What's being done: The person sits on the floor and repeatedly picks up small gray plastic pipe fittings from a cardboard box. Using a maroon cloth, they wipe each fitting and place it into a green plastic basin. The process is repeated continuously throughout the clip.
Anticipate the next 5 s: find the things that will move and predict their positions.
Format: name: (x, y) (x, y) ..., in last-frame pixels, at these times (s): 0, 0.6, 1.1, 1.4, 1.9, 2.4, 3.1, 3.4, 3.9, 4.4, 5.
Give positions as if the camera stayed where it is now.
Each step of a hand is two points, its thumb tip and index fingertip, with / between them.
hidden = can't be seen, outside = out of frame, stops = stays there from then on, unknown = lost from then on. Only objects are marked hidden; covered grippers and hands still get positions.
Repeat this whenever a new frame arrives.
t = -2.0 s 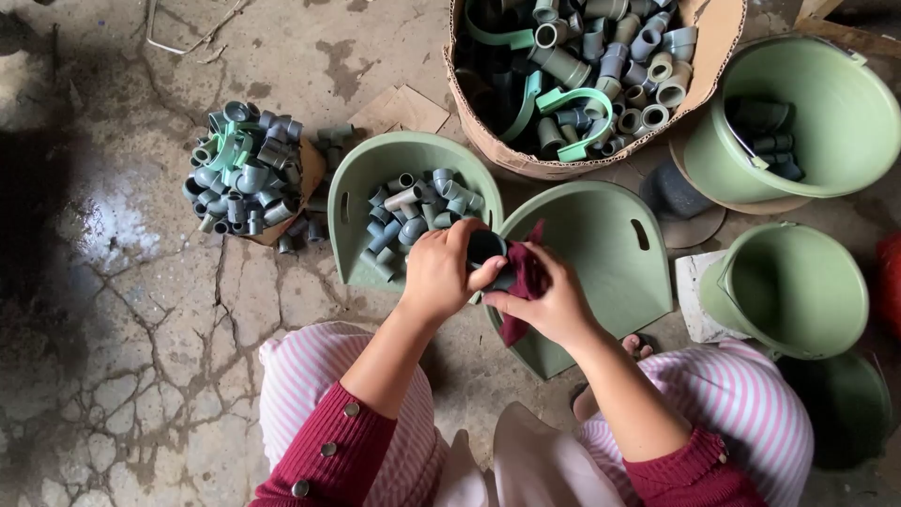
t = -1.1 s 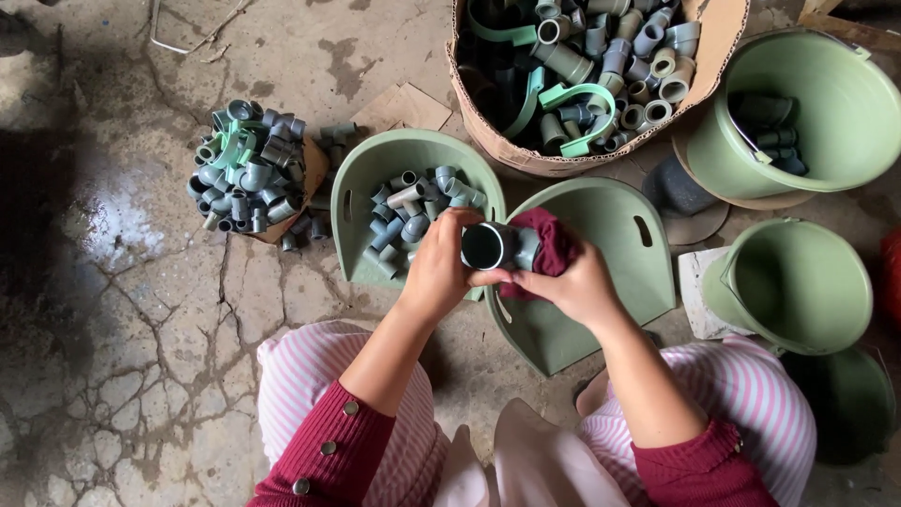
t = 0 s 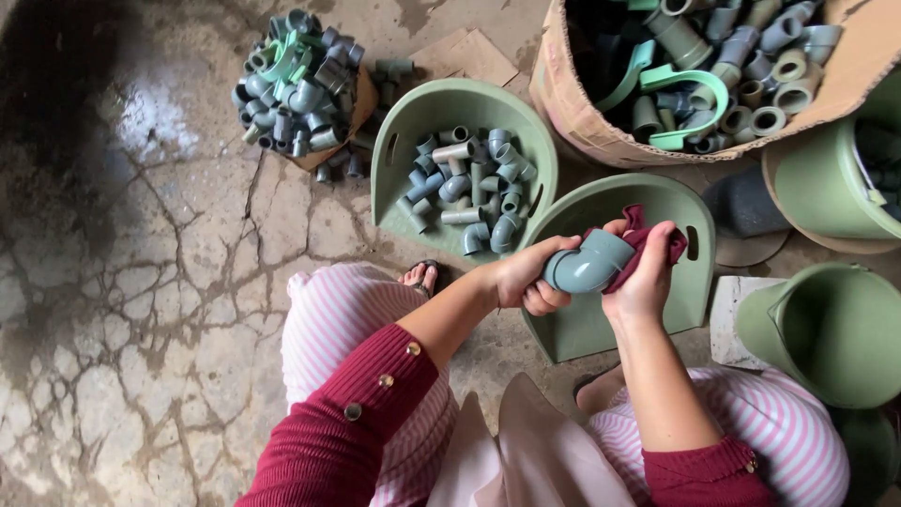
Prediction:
maroon cloth: (641, 246) (520, 249) (506, 241) (523, 214) (589, 180) (737, 193) (790, 163) (699, 198) (591, 291) (614, 241) (563, 250)
gray elbow pipe fitting: (588, 263) (509, 216) (485, 196) (481, 136) stops
blue-gray straight pipe fitting: hidden hidden hidden hidden hidden hidden (649, 76) (631, 213) (573, 299) (574, 256) (583, 235)
left hand: (575, 237)/(559, 283) (485, 202)/(491, 229) (481, 196)/(469, 218) (486, 175)/(484, 189) (542, 148)/(554, 151) (622, 82)/(617, 79) (652, 93)/(637, 77) (647, 233)/(639, 222) (573, 284)/(571, 288) (561, 239)/(559, 252) (561, 237)/(552, 249)
right hand: (673, 224)/(619, 241) (507, 251)/(508, 248) (495, 228)/(506, 242) (551, 197)/(524, 194) (623, 162)/(608, 164) (778, 184)/(772, 178) (846, 144)/(825, 135) (662, 218)/(695, 177) (571, 291)/(563, 284) (653, 222)/(597, 212) (536, 266)/(564, 221)

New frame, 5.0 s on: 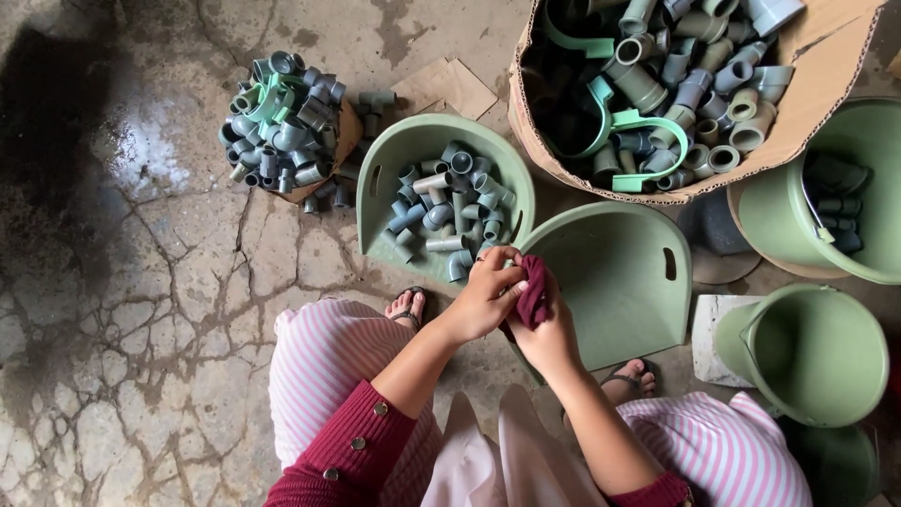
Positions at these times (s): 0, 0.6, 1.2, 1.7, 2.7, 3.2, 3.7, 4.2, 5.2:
maroon cloth: (532, 290) (574, 268) (540, 307) (554, 387) (534, 314) (536, 334) (517, 311) (519, 341) (574, 290)
blue-gray straight pipe fitting: (547, 280) (555, 260) (513, 275) (534, 341) (514, 298) (514, 318) (487, 297) (492, 330) (542, 290)
left hand: (527, 282)/(520, 292) (554, 303)/(546, 258) (504, 261)/(517, 264) (533, 364)/(521, 318) (516, 303)/(517, 289) (499, 310)/(514, 280) (481, 268)/(500, 270) (496, 294)/(485, 308) (532, 334)/(528, 303)
right hand: (507, 305)/(532, 263) (578, 253)/(581, 256) (516, 298)/(529, 287) (555, 347)/(570, 374) (511, 312)/(527, 307) (525, 302)/(520, 306) (507, 332)/(516, 286) (514, 355)/(515, 321) (559, 285)/(579, 273)

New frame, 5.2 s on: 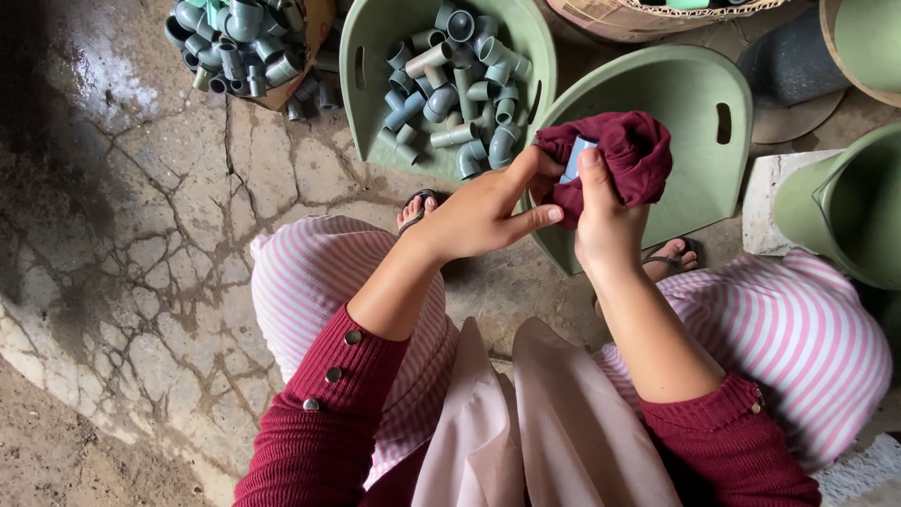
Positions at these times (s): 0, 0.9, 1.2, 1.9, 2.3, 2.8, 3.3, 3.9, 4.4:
maroon cloth: (617, 158) (571, 171) (547, 174) (586, 186) (568, 216) (588, 206) (643, 171) outside (810, 43)
blue-gray straight pipe fitting: (576, 159) (532, 128) (516, 130) (535, 145) (544, 156) (539, 132) (587, 149) outside hidden
left hand: (567, 214)/(559, 176) (526, 142)/(544, 128) (525, 142)/(531, 147) (555, 165)/(543, 141) (553, 170)/(553, 136) (536, 152)/(532, 103) (553, 160)/(573, 125) (616, 167)/(631, 146) (664, 115)/(674, 97)
right hand: (597, 153)/(623, 134) (569, 209)/(593, 104) (521, 185)/(543, 131) (549, 172)/(579, 169) (562, 173)/(558, 160) (592, 176)/(580, 147) (609, 163)/(626, 133) outside outside

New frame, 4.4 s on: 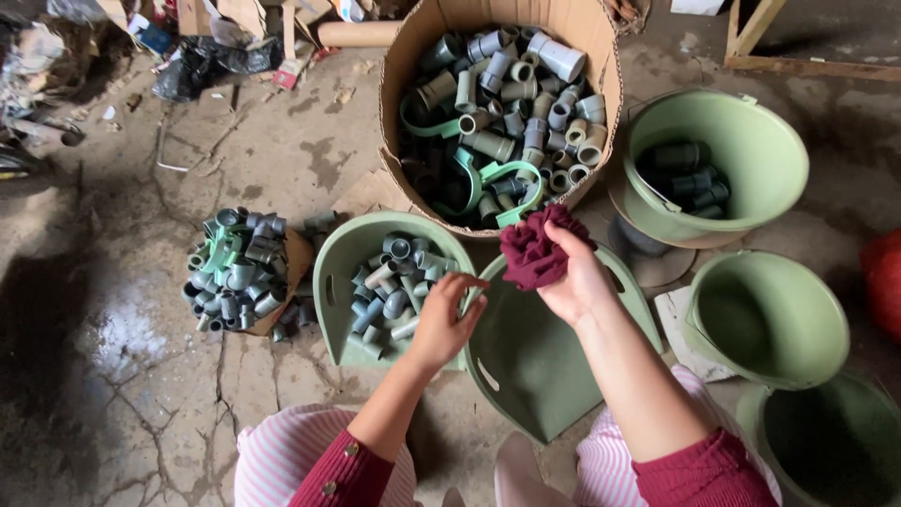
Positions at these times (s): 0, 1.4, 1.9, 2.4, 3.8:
maroon cloth: (538, 248) (517, 242) (519, 251) (558, 233) (420, 354)
left hand: (485, 297)/(488, 286) (500, 107)/(496, 78) (500, 108)/(510, 84) (494, 126)/(493, 120) (418, 315)/(430, 348)
right hand: (547, 222)/(538, 224) (522, 213)/(509, 214) (522, 222)/(505, 228) (618, 198)/(561, 198) (411, 362)/(404, 355)

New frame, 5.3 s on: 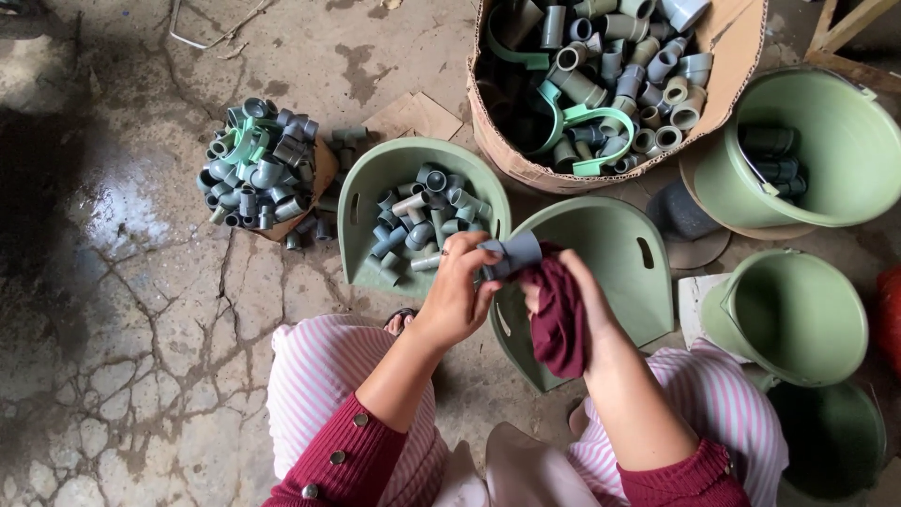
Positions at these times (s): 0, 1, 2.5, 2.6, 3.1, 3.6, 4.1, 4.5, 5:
maroon cloth: (555, 313) (551, 290) (541, 279) (536, 281) (534, 281) (536, 278) (523, 292) (520, 288) (519, 297)
gray straight pipe fitting: (511, 256) (508, 266) (495, 264) (490, 263) (492, 271) (493, 270) (477, 271) (488, 284) (486, 280)
left hand: (496, 284)/(496, 257) (517, 288)/(514, 230) (490, 270)/(488, 234) (485, 269)/(482, 236) (497, 279)/(490, 253) (499, 278)/(485, 244) (486, 267)/(472, 260) (478, 257)/(476, 253) (480, 253)/(477, 272)
right hand: (552, 246)/(540, 279) (523, 274)/(517, 269) (516, 284)/(523, 266) (506, 282)/(515, 267) (503, 291)/(518, 269) (501, 294)/(520, 267) (493, 296)/(505, 294) (498, 307)/(517, 280) (489, 298)/(508, 302)

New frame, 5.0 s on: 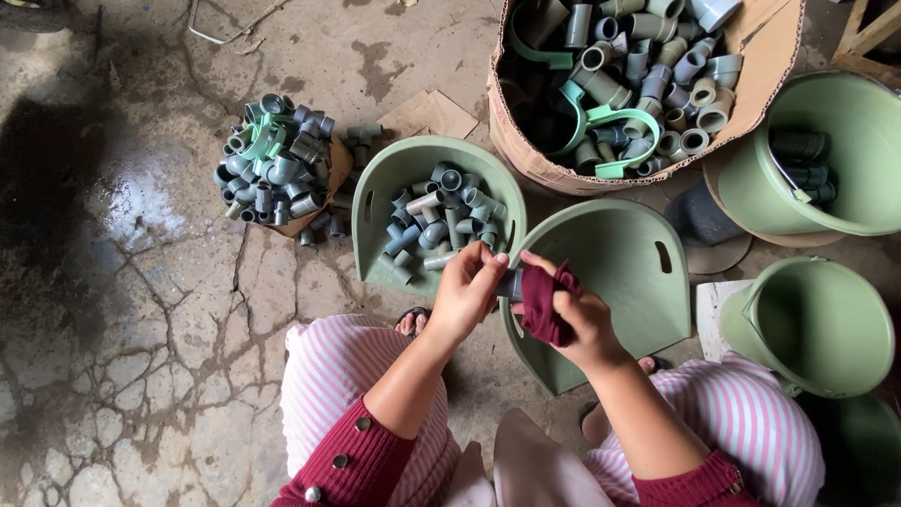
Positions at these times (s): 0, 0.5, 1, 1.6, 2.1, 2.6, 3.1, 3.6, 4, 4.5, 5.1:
maroon cloth: (545, 301) (537, 296) (550, 294) (555, 282) (546, 285) (577, 284) (575, 278) (567, 295) (560, 313) (567, 279) (590, 330)
gray straight pipe fitting: (510, 283) (502, 284) (512, 291) (509, 265) (512, 277) (527, 275) (520, 265) (544, 280) (557, 286) (524, 271) (541, 288)
left hand: (503, 255)/(500, 275) (498, 258)/(495, 275) (506, 254)/(512, 294) (506, 264)/(506, 282) (504, 248)/(504, 295) (507, 245)/(502, 297) (510, 272)/(502, 271) (536, 287)/(548, 268) (550, 296)/(566, 273) (519, 261)/(534, 255) (544, 310)/(543, 271)
right hand: (513, 302)/(533, 306) (506, 305)/(520, 292) (526, 311)/(531, 276) (523, 292)/(535, 281) (523, 304)/(533, 273) (566, 267)/(551, 261) (535, 284)/(542, 264) (552, 256)/(546, 253) (585, 239)/(569, 260) (543, 297)/(549, 257) (564, 287)/(564, 292)

